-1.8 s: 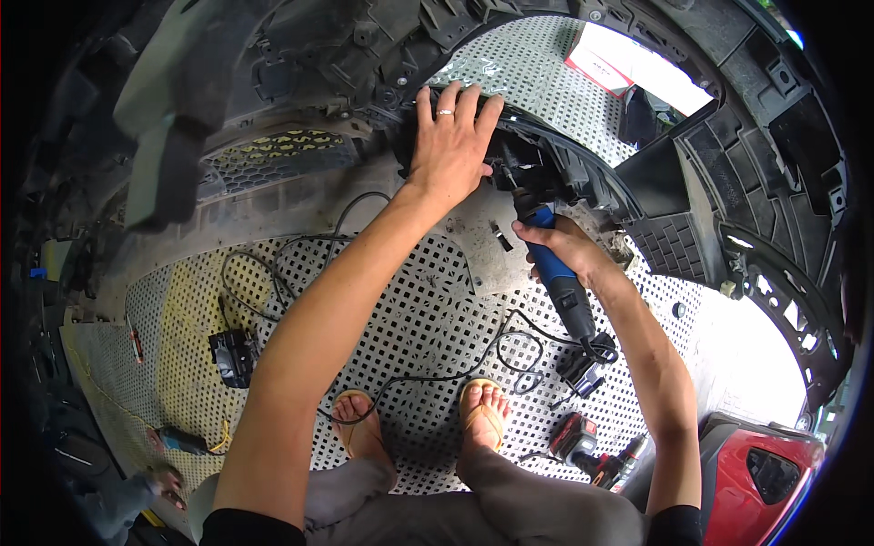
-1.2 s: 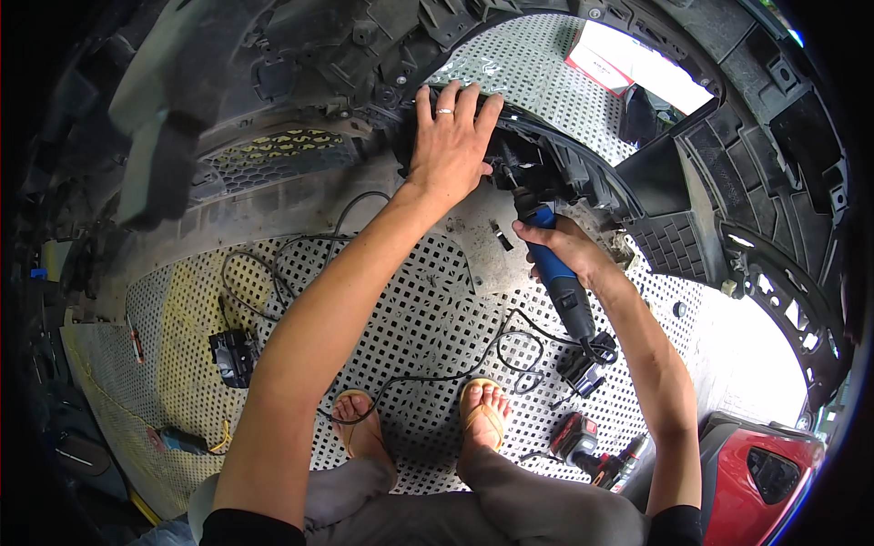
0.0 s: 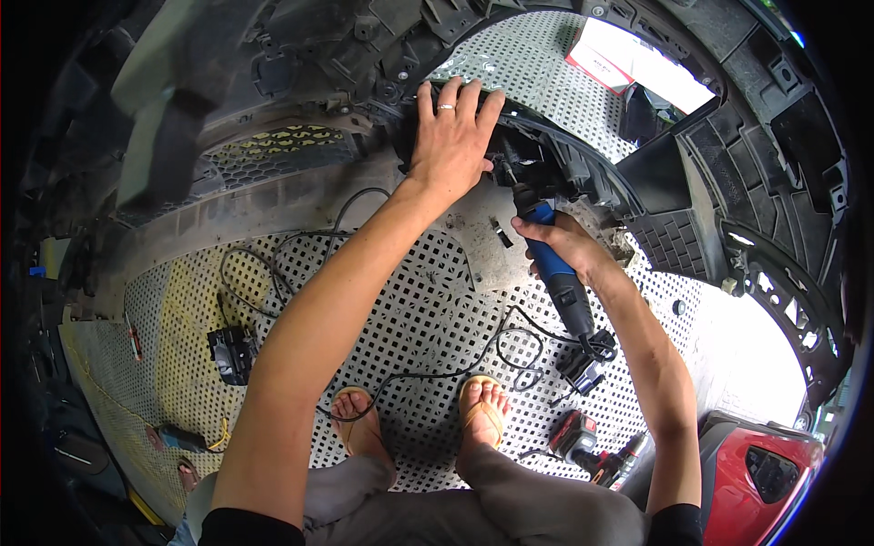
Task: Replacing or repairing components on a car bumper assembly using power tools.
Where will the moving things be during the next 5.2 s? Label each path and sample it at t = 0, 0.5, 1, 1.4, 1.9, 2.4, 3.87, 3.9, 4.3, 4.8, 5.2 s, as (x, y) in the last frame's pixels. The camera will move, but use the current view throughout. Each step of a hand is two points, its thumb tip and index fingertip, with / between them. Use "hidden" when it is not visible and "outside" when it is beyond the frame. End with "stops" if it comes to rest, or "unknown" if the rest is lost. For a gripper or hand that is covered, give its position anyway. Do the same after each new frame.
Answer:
blue corded die grinder: (550, 259) (552, 264) (545, 315) (516, 352) (399, 342) (407, 355) (349, 333) (348, 334) (361, 336) (357, 346) (357, 346)
black projector fog light: (580, 370) (580, 370) hidden hidden hidden hidden (563, 351) (555, 342) (549, 389) (559, 411) (565, 426)
right hand: (513, 224)/(528, 233) (516, 229)/(532, 239) (517, 289)/(519, 288) (506, 337)/(502, 327) (396, 293)/(398, 283) (404, 328)/(408, 314) (563, 366)/(585, 347) (558, 360)/(577, 335) (554, 415)/(573, 367) (477, 415)/(498, 404) (501, 425)/(536, 412)

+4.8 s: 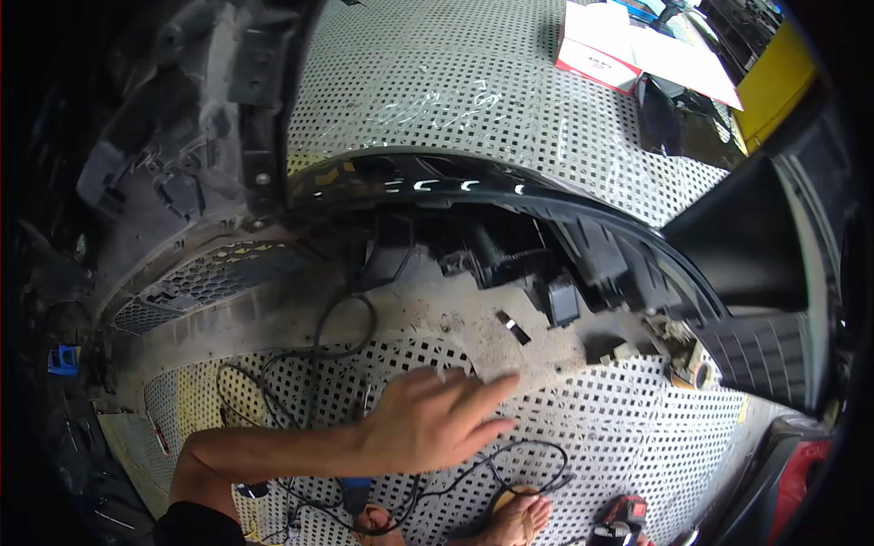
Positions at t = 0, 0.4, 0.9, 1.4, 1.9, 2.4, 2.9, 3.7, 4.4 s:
black projector fog light: (599, 523) (609, 525) (619, 527) (614, 535) outside outside outside outside outside
left hand: (505, 431)/(512, 381) (348, 350)/(343, 307) (509, 332)/(470, 274) (538, 352)/(507, 284) (522, 309)/(504, 260) (561, 298)/(520, 229) (519, 309)/(507, 247) (574, 383)/(544, 348) (524, 259)/(501, 236)
right hand: (522, 496)/(542, 486) (544, 512)/(585, 492) outside/(646, 510) outside/(648, 506) outside/(648, 524) outside/(648, 526) outside/(645, 528) outside/(647, 535) outside/(650, 522)

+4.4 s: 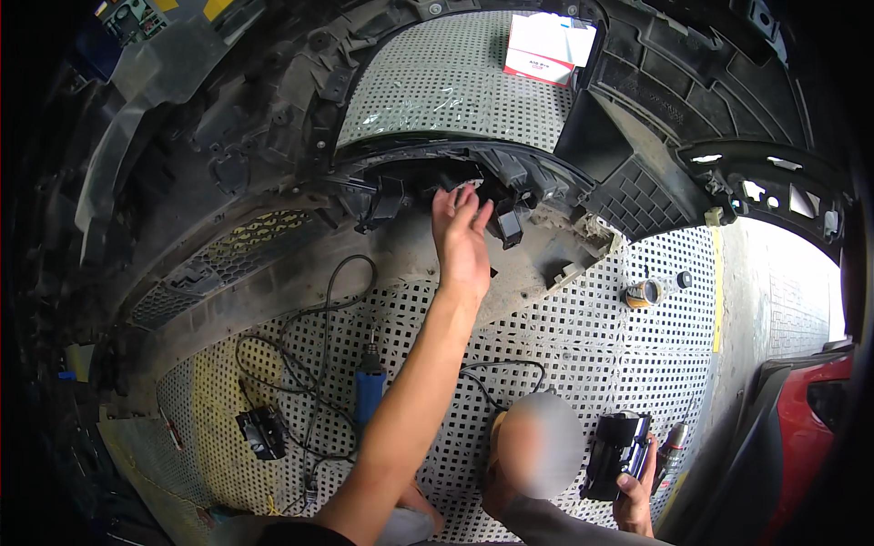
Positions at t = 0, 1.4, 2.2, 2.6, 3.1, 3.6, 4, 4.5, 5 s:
black projector fog light: (616, 456) (628, 368) (484, 228) (475, 211) stops
left hand: (478, 195)/(464, 187) (555, 545)/(585, 521) (429, 221)/(429, 119) (441, 218)/(429, 129) (432, 204)/(426, 135) (432, 200)/(426, 138) (425, 191)/(422, 128) (407, 192)/(403, 125) (408, 194)/(404, 117)
right hand: (621, 478)/(639, 428) (614, 392)/(632, 368) (468, 259)/(513, 215) (456, 240)/(497, 195) (446, 252)/(497, 200) (454, 248)/(521, 212) (452, 242)/(513, 206) (433, 240)/(500, 209) (446, 245)/(501, 202)

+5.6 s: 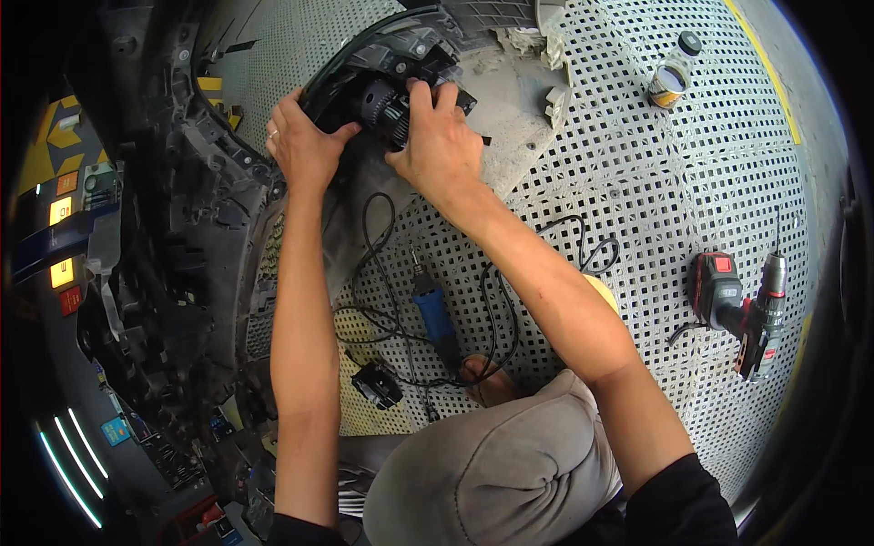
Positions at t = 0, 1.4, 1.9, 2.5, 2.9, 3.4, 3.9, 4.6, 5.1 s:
black projector fog light: (388, 112) (394, 111) (413, 107) (430, 97) (473, 117) (500, 120) (503, 137) (418, 98) (409, 93)
left hand: (352, 125)/(297, 91) (347, 125)/(300, 82) (358, 127)/(316, 77) (346, 98)/(333, 62) (348, 95)/(329, 58) (348, 100)/(328, 60) (343, 106)/(325, 64) (340, 111)/(322, 66) (340, 106)/(319, 76)
right hand: (398, 157)/(419, 87) (381, 150)/(434, 101) (399, 144)/(452, 98) (425, 136)/(468, 94) (460, 151)/(498, 112) (489, 151)/(523, 112) (502, 179)/(536, 139) (409, 141)/(457, 97) (395, 134)/(445, 89)

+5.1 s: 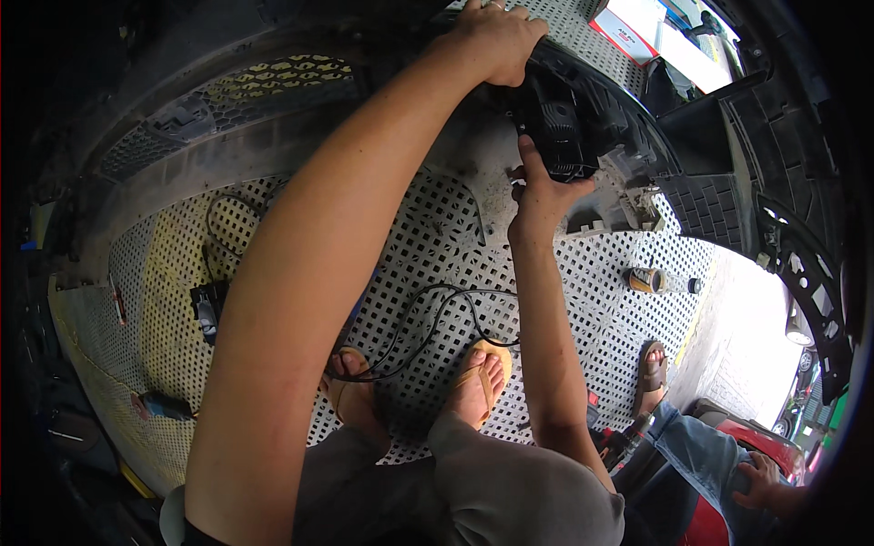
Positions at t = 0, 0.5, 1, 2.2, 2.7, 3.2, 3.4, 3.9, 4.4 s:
black projector fog light: (560, 131) (555, 133) (552, 132) (552, 134) (544, 232) (551, 341) (541, 326) (533, 255) (596, 311)
left hand: (507, 66)/(521, 29) (500, 67)/(527, 23) (488, 65)/(533, 30) (495, 84)/(522, 21) (546, 92)/(529, 26) (533, 87)/(524, 26) (540, 89)/(534, 28) (518, 77)/(549, 30) (461, 156)/(517, 109)
right hand: (521, 139)/(571, 155) (535, 174)/(571, 146) (516, 173)/(567, 146) (515, 152)/(561, 157) (548, 277)/(536, 240) (602, 342)/(549, 280) (589, 333)/(542, 280) (575, 164)/(554, 129) (559, 148)/(532, 111)

